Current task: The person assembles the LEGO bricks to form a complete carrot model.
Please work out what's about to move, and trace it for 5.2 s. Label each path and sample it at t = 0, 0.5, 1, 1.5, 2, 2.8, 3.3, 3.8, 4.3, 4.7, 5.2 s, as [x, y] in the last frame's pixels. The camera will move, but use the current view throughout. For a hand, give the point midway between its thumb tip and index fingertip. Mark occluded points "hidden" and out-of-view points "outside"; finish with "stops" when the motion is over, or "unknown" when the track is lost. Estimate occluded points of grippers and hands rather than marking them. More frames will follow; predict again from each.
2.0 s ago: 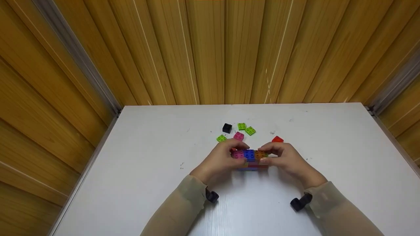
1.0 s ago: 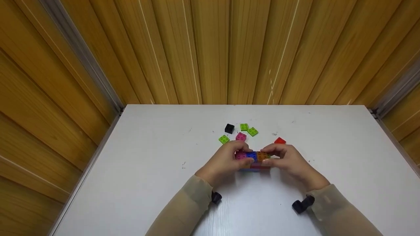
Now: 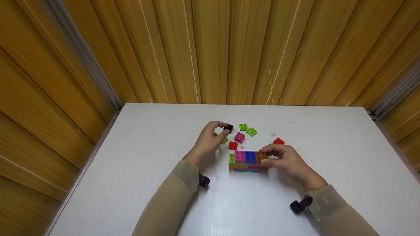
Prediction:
black LEGO brick: [228, 128] [228, 128] [229, 128] [231, 127] [236, 134] [246, 147] [246, 153] [246, 152] [245, 152] [245, 153] [241, 157]
left hand: [232, 131] [230, 127] [231, 128] [234, 129] [241, 136] [249, 148] [249, 153] [250, 155] [250, 155] [251, 156] [247, 161]

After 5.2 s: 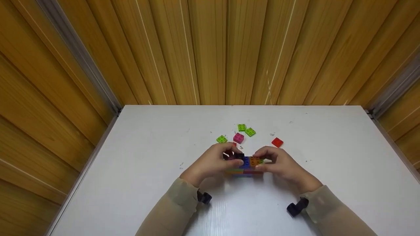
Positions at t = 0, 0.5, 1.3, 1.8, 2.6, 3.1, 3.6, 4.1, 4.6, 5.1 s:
pink LEGO brick: [238, 138] [238, 138] [238, 138] [237, 139] [246, 140] [250, 151] [247, 158] stops
right hand: [258, 164] [255, 155] [245, 137] [243, 140] [252, 141] [257, 150] [254, 159] [252, 161] stops

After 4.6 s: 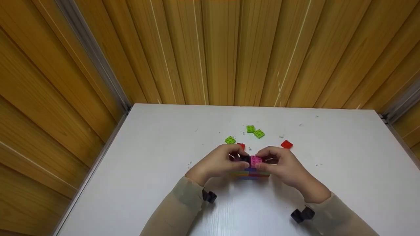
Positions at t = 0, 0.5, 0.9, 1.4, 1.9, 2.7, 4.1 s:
left hand: [252, 164] [252, 164] [252, 164] [252, 163] [238, 147] [233, 143] [230, 141]

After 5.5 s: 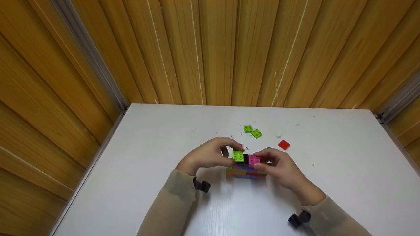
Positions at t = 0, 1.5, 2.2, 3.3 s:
right hand: [257, 163] [256, 163] [256, 162] [290, 145]

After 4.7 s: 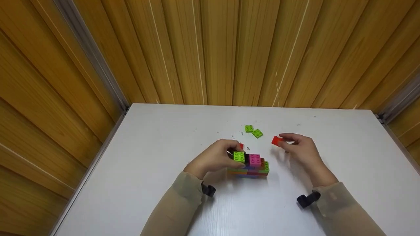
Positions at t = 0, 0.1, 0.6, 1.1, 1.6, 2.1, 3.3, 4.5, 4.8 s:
red LEGO plate: [277, 141] [274, 142] [264, 151] [260, 157] [261, 158] [260, 158] [263, 156] stops
left hand: [246, 164] [246, 164] [246, 164] [246, 164] [246, 165] [247, 165] [251, 154] [241, 150] [240, 146]
right hand: [282, 141] [279, 142] [268, 151] [263, 159] [263, 161] [262, 160] [262, 165] stops

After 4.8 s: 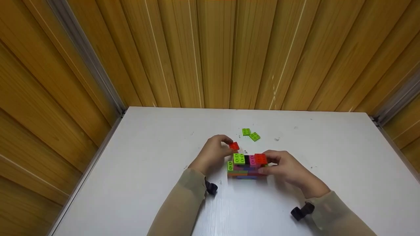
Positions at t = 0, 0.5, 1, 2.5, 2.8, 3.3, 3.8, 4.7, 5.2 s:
red LEGO plate: [234, 146] [235, 141] [241, 140] [252, 153] stops
left hand: [238, 149] [237, 144] [243, 143] [260, 155] stops
right hand: [260, 168] [261, 163] [261, 162] [261, 163] [261, 162] [263, 161] [268, 133] [259, 141] [262, 140]

